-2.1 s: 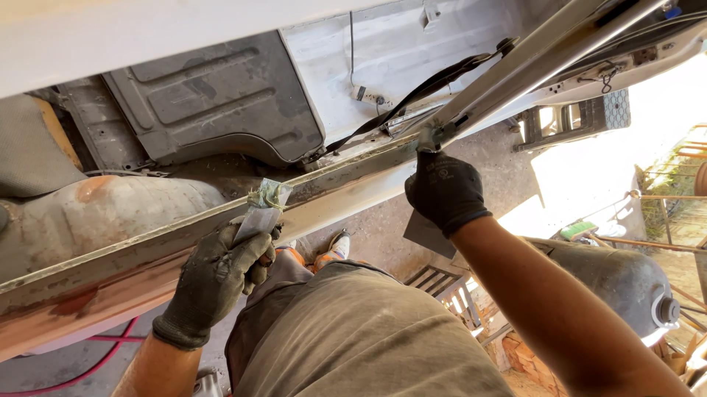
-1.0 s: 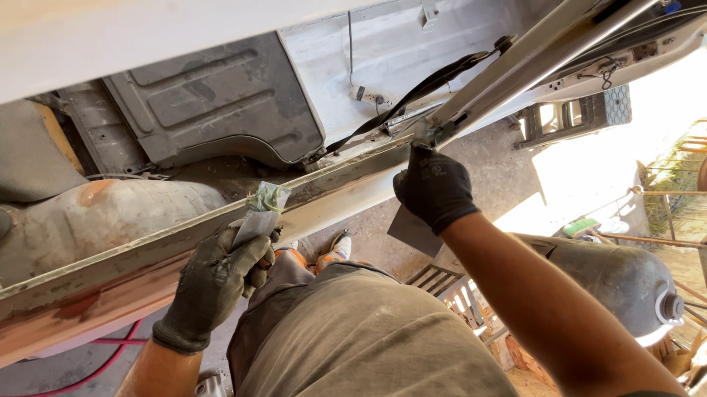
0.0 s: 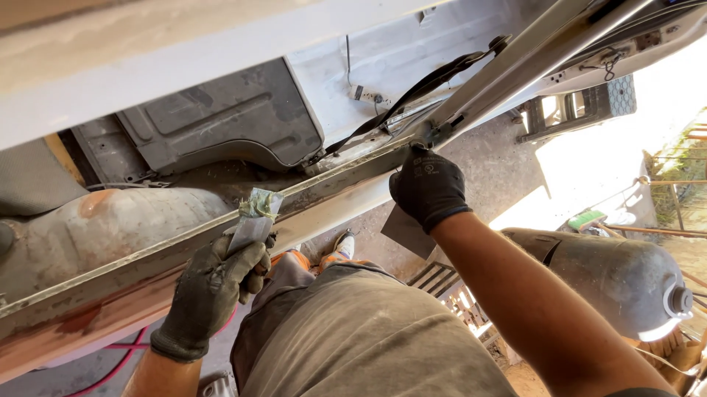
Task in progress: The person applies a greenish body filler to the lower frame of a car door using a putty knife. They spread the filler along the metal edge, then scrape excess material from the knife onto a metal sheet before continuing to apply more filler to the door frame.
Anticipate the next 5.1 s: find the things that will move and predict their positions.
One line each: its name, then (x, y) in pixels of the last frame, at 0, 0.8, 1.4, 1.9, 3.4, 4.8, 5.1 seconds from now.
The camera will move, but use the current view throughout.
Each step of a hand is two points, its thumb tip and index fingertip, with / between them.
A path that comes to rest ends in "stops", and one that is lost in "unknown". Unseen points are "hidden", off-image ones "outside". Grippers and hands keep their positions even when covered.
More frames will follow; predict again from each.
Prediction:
wide metal sheet: (409, 232) (409, 233) (407, 231) (404, 236) (403, 230) (442, 245) (435, 256)
right hand: (400, 178)/(418, 139) (401, 172)/(421, 138) (395, 175)/(414, 139) (395, 177)/(414, 122) (390, 168)/(403, 127) (429, 188)/(428, 140) (405, 208)/(386, 167)

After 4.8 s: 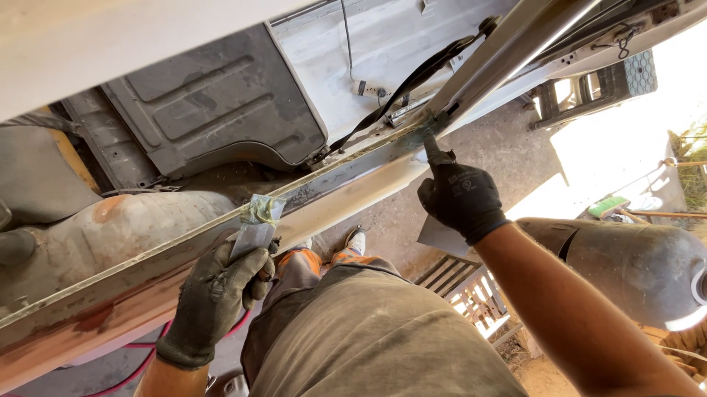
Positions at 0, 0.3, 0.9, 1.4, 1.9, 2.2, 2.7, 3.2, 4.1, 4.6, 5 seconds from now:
narrow metal putty knife: (256, 229) (259, 229) (267, 246) (340, 308) outside outside outside outside outside outside outside
wide metal sheet: (445, 237) (438, 249) (514, 260) (571, 280) (524, 294) (476, 327) (419, 296) (360, 310) outside outside outside
left hand: (261, 252)/(265, 255) (263, 254)/(267, 263) (277, 273)/(285, 276) (357, 336)/(369, 327) outside outside outside outside outside outside outside
right hand: (430, 180)/(426, 131) (406, 202)/(384, 161) (534, 198)/(543, 181) (573, 213)/(561, 188) (519, 229)/(504, 198) (457, 254)/(436, 218) (418, 237)/(385, 246) (347, 271)/(310, 279) outside/(295, 369) outside outside/(435, 385)

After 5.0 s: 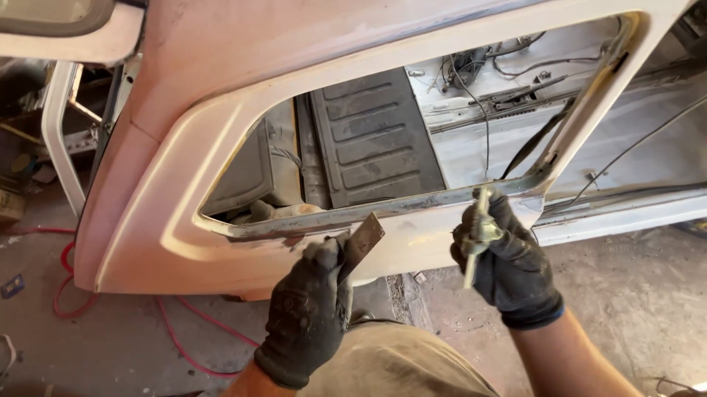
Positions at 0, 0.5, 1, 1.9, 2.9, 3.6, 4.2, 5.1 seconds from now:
narrow metal putty knife: (360, 246) (345, 267) (367, 263) (345, 250) (411, 295) (403, 277) (399, 299) (335, 295)
wide metal sheet: (477, 238) (476, 234) (456, 234) (449, 279) (453, 273) (553, 255) (440, 276) (465, 249)
left hand: (349, 278)/(343, 245) (346, 289)/(351, 263) (352, 293)/(355, 268) (344, 301)/(343, 277) (416, 337)/(395, 305) (388, 301)/(382, 272) (415, 335)/(425, 306) (359, 327)/(367, 312)
right hand: (485, 236)/(480, 199) (493, 226)/(483, 187) (483, 231)/(494, 201) (472, 270)/(466, 242) (478, 267)/(481, 241) (584, 257)/(598, 218) (466, 266)/(466, 236) (503, 252)/(517, 215)

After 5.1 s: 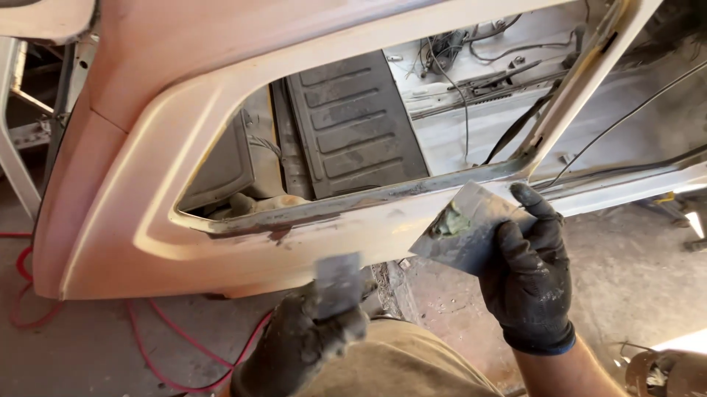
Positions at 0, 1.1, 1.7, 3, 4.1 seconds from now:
narrow metal putty knife: (337, 285) (332, 255) (303, 244) (402, 271) (204, 244)
wide metal sheet: (468, 229) (377, 242) (274, 219) (302, 300) (207, 252)
left hand: (365, 316)/(371, 299) (312, 280)/(326, 265) (283, 262)/(284, 231) (272, 315)/(279, 302) (192, 282)/(191, 245)
right hand: (508, 230)/(520, 192) (376, 290)/(381, 283) (292, 264)/(316, 231) (398, 307)/(412, 265) (215, 270)/(202, 261)

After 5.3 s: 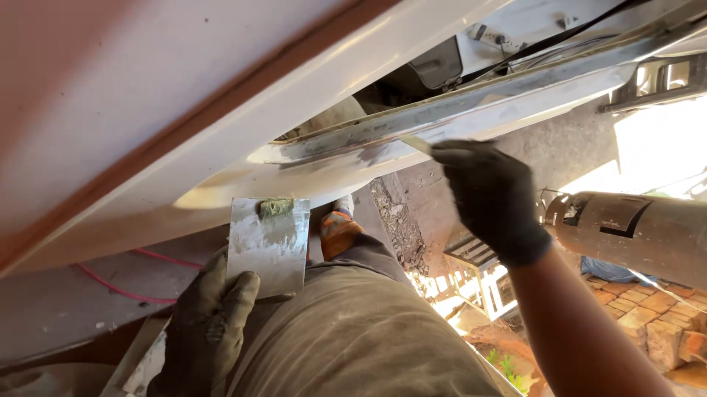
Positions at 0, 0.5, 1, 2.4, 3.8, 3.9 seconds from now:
narrow metal putty knife: (422, 147) (389, 129) (392, 136) (404, 134) (434, 120) (433, 121)
left hand: (247, 279)/(249, 245) (258, 287)/(244, 257) (256, 280)/(257, 242) (239, 285)/(232, 247) (253, 284)/(248, 253) (256, 282)/(255, 254)
right hand: (448, 159)/(434, 156) (408, 147)/(388, 143) (410, 170)/(386, 158) (422, 154)/(401, 144) (450, 150)/(428, 138) (444, 156)/(424, 141)

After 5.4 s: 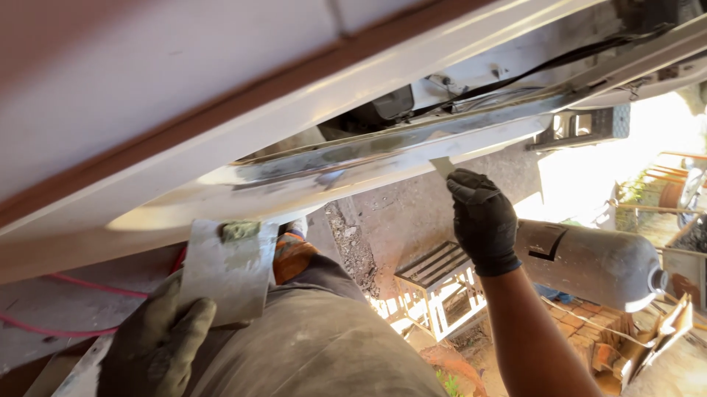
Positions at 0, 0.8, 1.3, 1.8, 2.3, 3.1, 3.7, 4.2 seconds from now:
narrow metal putty knife: (444, 169) (460, 136) (461, 134) (485, 148) (473, 134) (488, 138) (477, 146) (466, 133)
wide metal sheet: (226, 272) (259, 263) (280, 254) stops
left hand: (202, 311)/(188, 272) (241, 330)/(232, 290) (263, 292)/(245, 260) (265, 291)/(248, 254) (268, 285)/(251, 251) (268, 282)/(252, 247) (267, 284)/(250, 247) (266, 288)/(248, 251)
right hand: (459, 193)/(448, 185) (469, 168)/(455, 157) (477, 158)/(460, 148) (498, 172)/(484, 163) (487, 153)/(475, 145) (502, 160)/(491, 153) (488, 163)/(477, 160) (475, 162)/(460, 150)

